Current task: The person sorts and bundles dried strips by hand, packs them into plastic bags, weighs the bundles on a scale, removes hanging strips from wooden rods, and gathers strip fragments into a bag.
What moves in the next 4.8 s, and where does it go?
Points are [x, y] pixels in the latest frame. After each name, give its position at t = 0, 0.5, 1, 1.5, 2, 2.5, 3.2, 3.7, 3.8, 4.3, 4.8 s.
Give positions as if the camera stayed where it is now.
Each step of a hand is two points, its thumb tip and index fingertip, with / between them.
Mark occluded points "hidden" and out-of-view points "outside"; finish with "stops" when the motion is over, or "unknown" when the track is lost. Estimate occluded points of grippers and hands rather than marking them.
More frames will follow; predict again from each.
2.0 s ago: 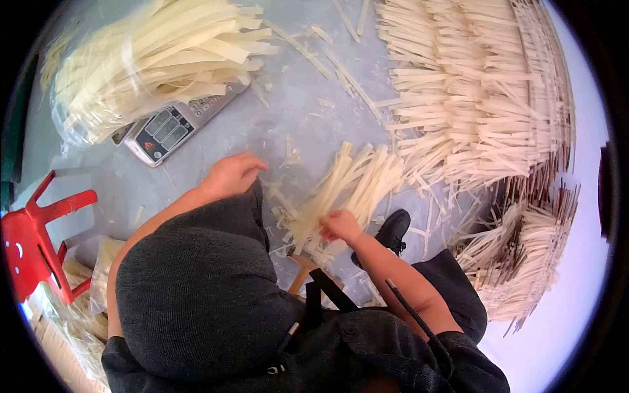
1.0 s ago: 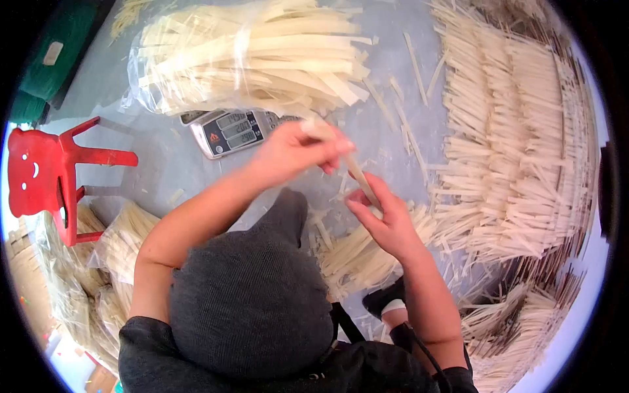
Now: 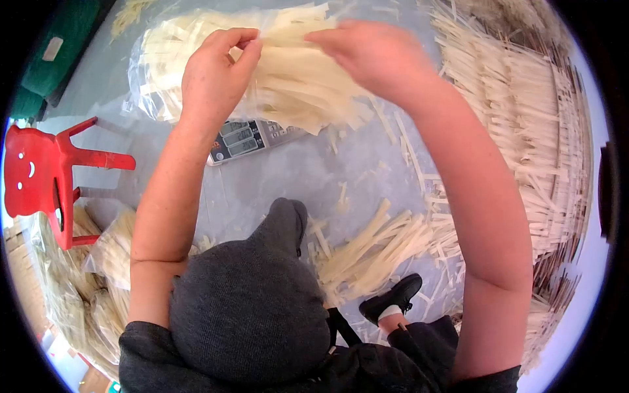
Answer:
clear plastic bag of pale dried strips: [255, 71] [260, 76] [260, 76] [261, 73] [409, 163] [380, 284] [359, 244] [402, 294] [406, 320] [378, 295] [432, 334]
left hand: [257, 45]/[255, 35] [193, 40]/[178, 16] [241, 36]/[235, 17] [268, 48]/[265, 36] [421, 14]/[397, 9] [309, 242]/[315, 221] [302, 238]/[311, 195] [335, 267]/[338, 245] [350, 290]/[355, 254] [328, 271]/[339, 235] [433, 337]/[447, 305]
right hand: [336, 51]/[317, 43] [439, 103]/[439, 91] [442, 135]/[442, 124] [361, 65]/[368, 51] [475, 213]/[453, 195] [448, 299]/[448, 253] [400, 247]/[394, 245] [447, 281]/[437, 280] [467, 296]/[456, 295] [430, 280]/[424, 279] [479, 320]/[475, 321]

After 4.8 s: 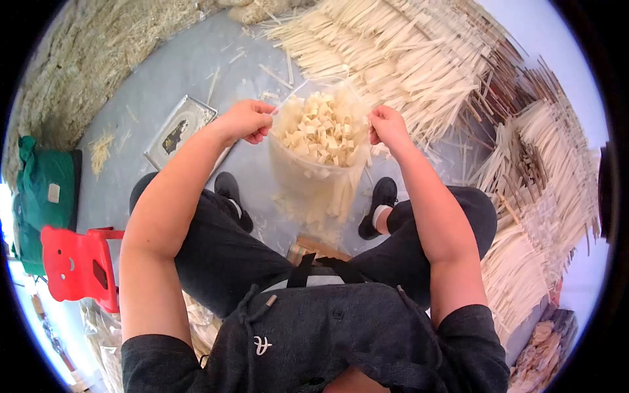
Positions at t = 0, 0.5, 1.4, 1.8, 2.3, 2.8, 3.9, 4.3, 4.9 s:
clear plastic bag of pale dried strips: [317, 142] [290, 142] [286, 142] [286, 144] [288, 143] [282, 143] [285, 143] [284, 136] [276, 143]
left hand: [268, 122]/[277, 113] [231, 121]/[226, 124] [248, 106]/[252, 96] [265, 88]/[266, 88] [266, 84]/[265, 85] [263, 82]/[262, 77] [235, 111]/[232, 122] [231, 108]/[231, 119] [235, 113]/[222, 134]
right hand: [367, 115]/[367, 119] [340, 108]/[343, 116] [319, 94]/[323, 91] [301, 97]/[304, 88] [309, 114]/[301, 104] [315, 104]/[315, 99] [244, 122]/[247, 114] [243, 122]/[247, 121] [266, 108]/[270, 99]

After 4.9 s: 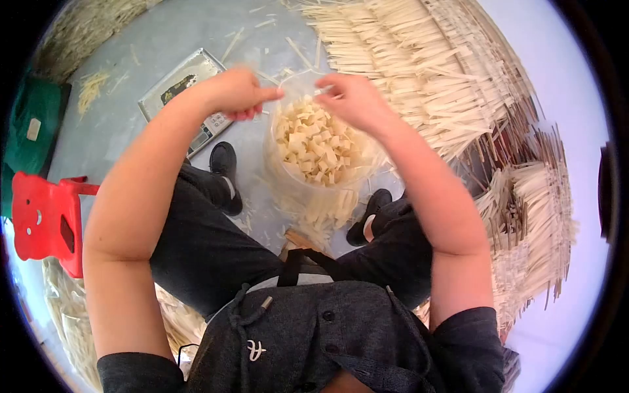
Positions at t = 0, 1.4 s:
clear plastic bag of pale dried strips: [319, 142] [321, 95]
left hand: [284, 95]/[258, 113] [277, 41]/[265, 61]
right hand: [319, 99]/[322, 90] [380, 71]/[379, 93]

